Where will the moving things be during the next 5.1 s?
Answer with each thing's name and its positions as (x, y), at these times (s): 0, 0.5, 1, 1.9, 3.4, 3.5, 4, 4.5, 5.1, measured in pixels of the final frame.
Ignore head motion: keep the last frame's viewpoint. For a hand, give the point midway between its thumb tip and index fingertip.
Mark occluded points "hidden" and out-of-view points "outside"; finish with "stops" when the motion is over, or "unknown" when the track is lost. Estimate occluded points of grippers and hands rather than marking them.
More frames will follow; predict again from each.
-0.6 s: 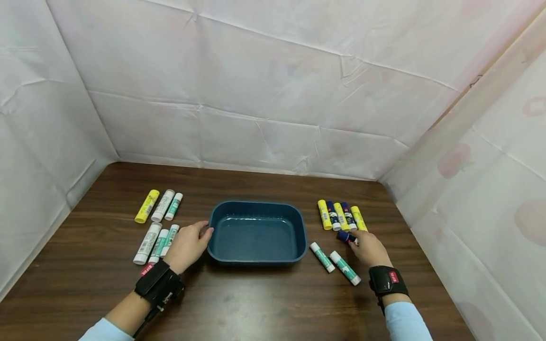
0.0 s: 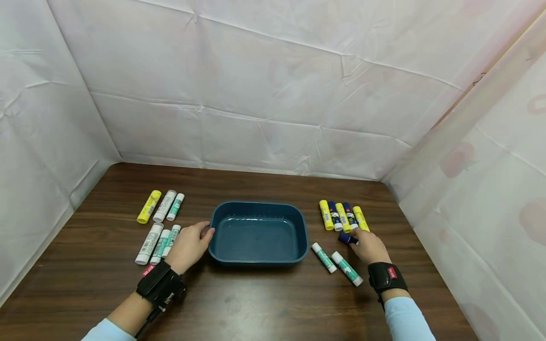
dark blue glue stick: (355, 242) (352, 240) (340, 233) (302, 224) (227, 237) (226, 237) (224, 238) stops
right hand: (351, 243) (349, 240) (338, 230) (297, 220) (222, 234) (221, 233) (220, 233) (218, 236) (217, 239)

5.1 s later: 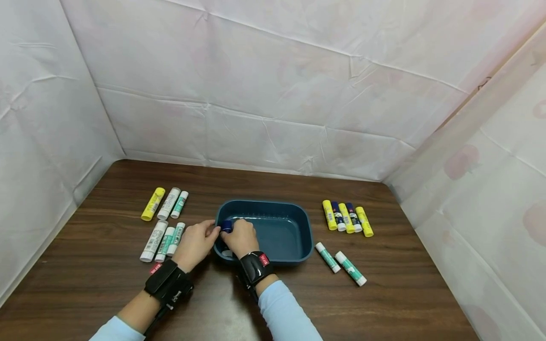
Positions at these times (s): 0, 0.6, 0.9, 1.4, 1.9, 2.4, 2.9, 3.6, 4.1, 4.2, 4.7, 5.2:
green and white glue stick: (351, 268) (351, 268) (351, 268) (351, 268) (351, 268) (351, 268) (351, 269) (349, 258) (340, 249) (338, 247) (328, 238) (313, 234)
right hand: (222, 237) (246, 223) (269, 218) (336, 226) (359, 249) (347, 261) (345, 265) (345, 254) (334, 243) (333, 241) (323, 233) (306, 227)

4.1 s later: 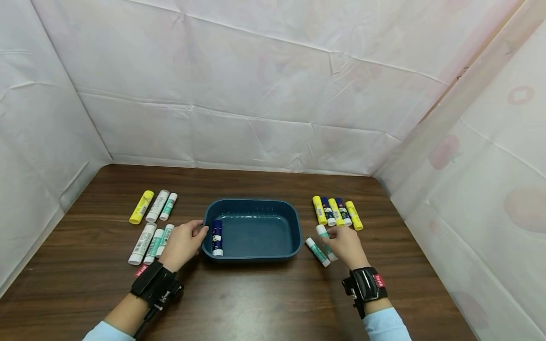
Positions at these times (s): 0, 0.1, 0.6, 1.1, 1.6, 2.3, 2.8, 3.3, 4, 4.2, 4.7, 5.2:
green and white glue stick: (327, 242) (325, 241) (315, 232) (299, 229) (282, 229) (262, 233) (246, 237) (238, 240) (230, 239) (228, 239) stops
right hand: (323, 238) (322, 235) (311, 227) (294, 223) (278, 224) (256, 230) (239, 238) (236, 241) (228, 240) (225, 240) stops

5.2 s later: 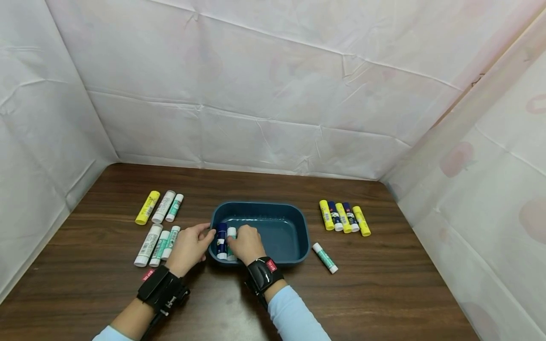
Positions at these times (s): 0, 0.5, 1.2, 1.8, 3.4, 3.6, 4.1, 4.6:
slim green and white glue stick: (325, 258) (325, 258) (325, 258) hidden (325, 259) (325, 259) (325, 246) (316, 239)
right hand: (230, 244) (234, 242) (257, 231) (286, 221) (320, 255) (320, 255) (321, 243) (312, 234)

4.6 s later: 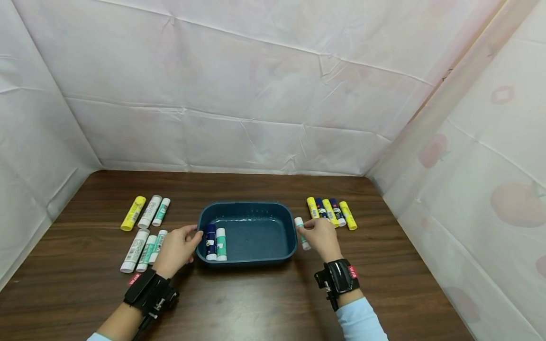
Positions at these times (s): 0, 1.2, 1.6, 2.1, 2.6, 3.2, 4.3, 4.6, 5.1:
slim green and white glue stick: (303, 234) (268, 234) (258, 237) (241, 242) (234, 243) (229, 246) stops
right hand: (299, 230) (263, 231) (253, 234) (237, 244) (232, 244) (228, 246) (235, 245) (239, 245) (254, 232)

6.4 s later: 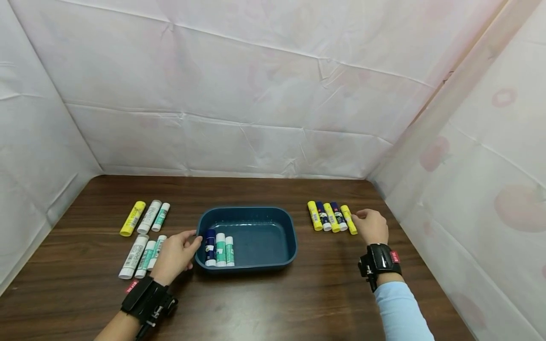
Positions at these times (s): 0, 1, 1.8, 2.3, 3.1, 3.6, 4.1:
yellow glue stick: (349, 220) (348, 220) (349, 219) (349, 219) (351, 224) (351, 221) (330, 218)
right hand: (355, 215) (355, 218) (354, 219) (354, 221) (354, 231) (352, 222) (330, 216)

